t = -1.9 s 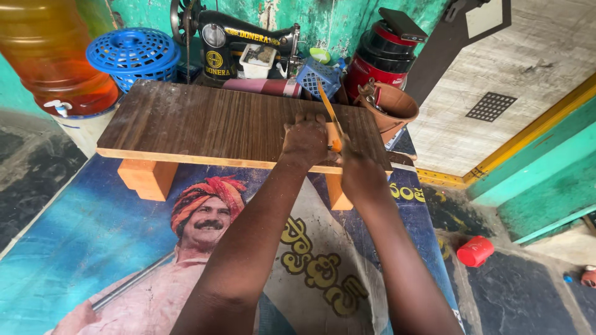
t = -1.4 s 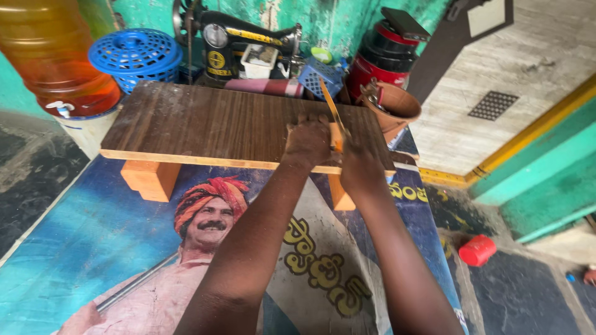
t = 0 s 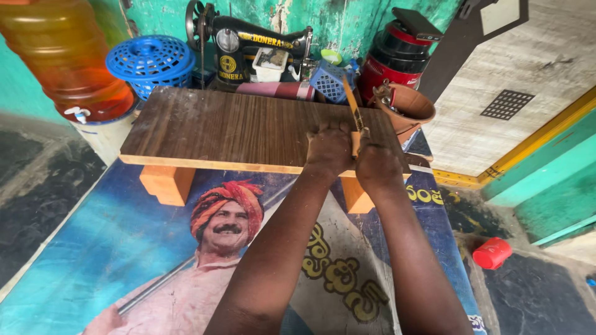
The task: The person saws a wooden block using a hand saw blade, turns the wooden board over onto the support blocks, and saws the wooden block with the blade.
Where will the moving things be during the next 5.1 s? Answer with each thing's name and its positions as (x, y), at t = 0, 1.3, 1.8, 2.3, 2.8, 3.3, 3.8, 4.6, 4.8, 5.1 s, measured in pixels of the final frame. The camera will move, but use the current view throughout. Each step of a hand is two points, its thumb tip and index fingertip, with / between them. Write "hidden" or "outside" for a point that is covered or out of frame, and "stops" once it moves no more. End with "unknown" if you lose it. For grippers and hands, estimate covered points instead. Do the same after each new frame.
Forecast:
orange hand saw blade: (354, 104) (354, 109) (350, 107) (351, 107) (353, 107) (355, 110) (349, 111) (357, 123) (347, 109) (356, 125)
left hand: (356, 165)/(342, 130) (353, 150)/(338, 122) (361, 167)/(342, 128) (359, 166)/(342, 126) (360, 170)/(345, 128) (363, 165)/(340, 127) stops
right hand: (365, 153)/(363, 140) (361, 149)/(369, 157) (366, 147)/(379, 137) (367, 149)/(374, 155) (369, 151)/(377, 156) (375, 160)/(384, 159) (374, 154)/(380, 158) (381, 176)/(388, 177) (370, 158)/(374, 158) (381, 177)/(392, 174)

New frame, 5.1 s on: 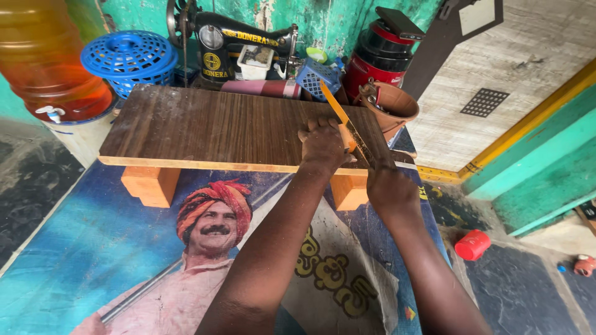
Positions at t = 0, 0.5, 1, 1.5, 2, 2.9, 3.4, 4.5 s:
orange hand saw blade: (346, 121) (347, 124) (349, 116) (354, 123) (353, 120) (352, 106) (351, 118) (359, 132)
left hand: (352, 160)/(328, 123) (352, 160)/(330, 124) (361, 162)/(337, 125) (358, 163)/(336, 123) (358, 163)/(337, 123) (362, 164)/(340, 128) (359, 167)/(338, 128) (358, 161)/(339, 118)
right hand: (371, 171)/(383, 168) (371, 173)/(381, 160) (367, 165)/(380, 162) (374, 172)/(385, 160) (373, 175)/(386, 157) (361, 158)/(369, 161) (368, 168)/(379, 144) (376, 188)/(386, 184)

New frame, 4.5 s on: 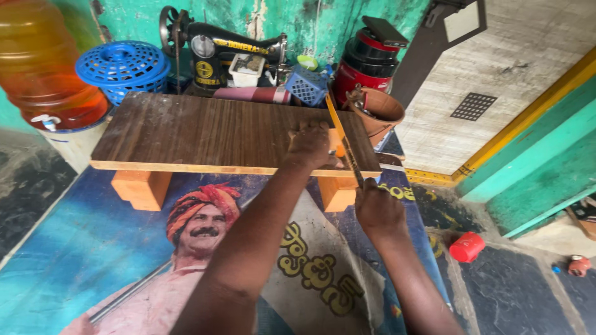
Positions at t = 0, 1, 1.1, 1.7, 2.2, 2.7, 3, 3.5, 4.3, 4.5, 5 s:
orange hand saw blade: (342, 136) (297, 99) (293, 101) (308, 122) (309, 124) (310, 120) (316, 116) (321, 114) (318, 119) (316, 118) (319, 112)
small orange wooden block: (334, 141) (291, 130) (291, 130) (288, 135) (288, 137) (288, 137) (285, 133) (287, 132) (293, 129) (291, 131) (285, 130)
left hand: (342, 165)/(323, 124) (294, 148)/(284, 143) (287, 146)/(282, 141) (282, 160)/(282, 156) (286, 161)/(280, 158) (287, 160)/(282, 160) (292, 151)/(286, 148) (298, 149)/(292, 145) (285, 151)/(279, 152) (286, 154)/(280, 155) (297, 145)/(292, 142)
right hand: (359, 189)/(369, 186) (273, 191)/(281, 158) (290, 188)/(290, 164) (296, 157)/(314, 127) (290, 158)/(310, 134) (292, 162)/(308, 148) (294, 157)/(312, 136) (299, 155)/(311, 146) (296, 152)/(315, 140) (297, 155)/(313, 139) (298, 155)/(310, 146)

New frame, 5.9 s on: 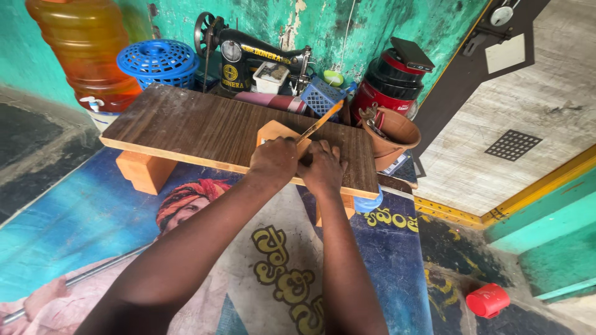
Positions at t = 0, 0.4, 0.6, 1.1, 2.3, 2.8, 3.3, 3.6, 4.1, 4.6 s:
orange hand saw blade: (319, 123) (311, 129) (319, 121) (319, 121) (314, 125) (317, 122) (315, 122) (311, 127) (302, 128) (312, 125)
left hand: (289, 157)/(283, 153) (279, 166)/(276, 163) (293, 156)/(290, 153) (291, 157)/(287, 154) (285, 167)/(280, 168) (290, 161)/(286, 159) (291, 158)/(287, 156) (279, 161)/(275, 161) (278, 164)/(273, 164) (281, 158)/(278, 158)
right hand: (294, 165)/(308, 156) (292, 164)/(308, 156) (297, 165)/(308, 156) (295, 164)/(308, 157) (293, 167)/(311, 154) (296, 166)/(311, 151) (298, 162)/(309, 154) (292, 162)/(312, 144) stops

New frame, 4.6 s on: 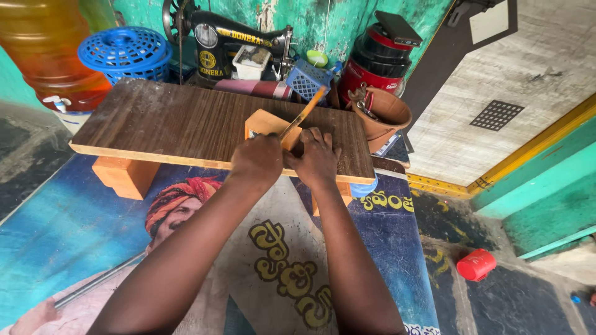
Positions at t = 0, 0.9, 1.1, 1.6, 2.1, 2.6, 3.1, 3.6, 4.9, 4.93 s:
orange hand saw blade: (302, 115) (301, 116) (305, 109) (295, 111) (287, 108) (289, 108) (283, 96) (289, 102) (300, 94) (298, 92)
small orange wooden block: (272, 128) (271, 130) (267, 127) (268, 132) (276, 140) (292, 137) (298, 124) (300, 128) (305, 134) (305, 133)
left hand: (273, 152)/(269, 152) (273, 161)/(268, 160) (283, 143)/(279, 143) (286, 157)/(278, 152) (312, 132)/(319, 154) (292, 140)/(276, 122) (304, 143)/(276, 116) (303, 149)/(280, 117) (307, 152)/(295, 118) (306, 152)/(295, 120)
right hand: (283, 156)/(304, 134) (284, 158)/(301, 134) (288, 152)/(300, 143) (290, 154)/(302, 131) (337, 132)/(329, 128) (314, 160)/(320, 145) (313, 139)/(322, 140) (315, 149)/(324, 148) (315, 145)/(320, 114) (314, 145)/(319, 113)

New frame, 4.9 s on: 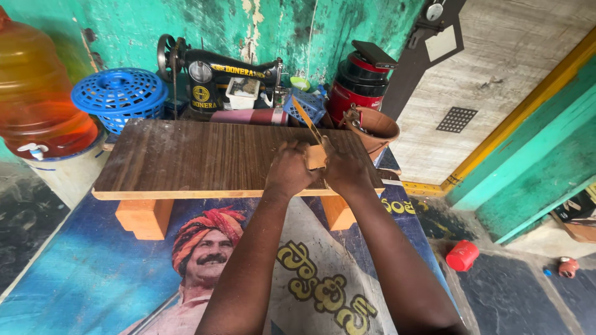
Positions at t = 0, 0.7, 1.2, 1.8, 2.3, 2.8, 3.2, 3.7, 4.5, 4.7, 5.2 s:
orange hand saw blade: (307, 120) (313, 128) (317, 127) (324, 143) (321, 138) (328, 147) (310, 127) (315, 126) (317, 134) (308, 125) (312, 128)
right hand: (328, 166)/(328, 137) (334, 174)/(331, 143) (334, 176)/(333, 148) (349, 196)/(344, 168) (336, 177)/(333, 149) (346, 186)/(336, 159) (329, 159)/(327, 134) (342, 163)/(334, 139) (343, 173)/(336, 147) (334, 163)/(325, 135) (332, 167)/(326, 140)

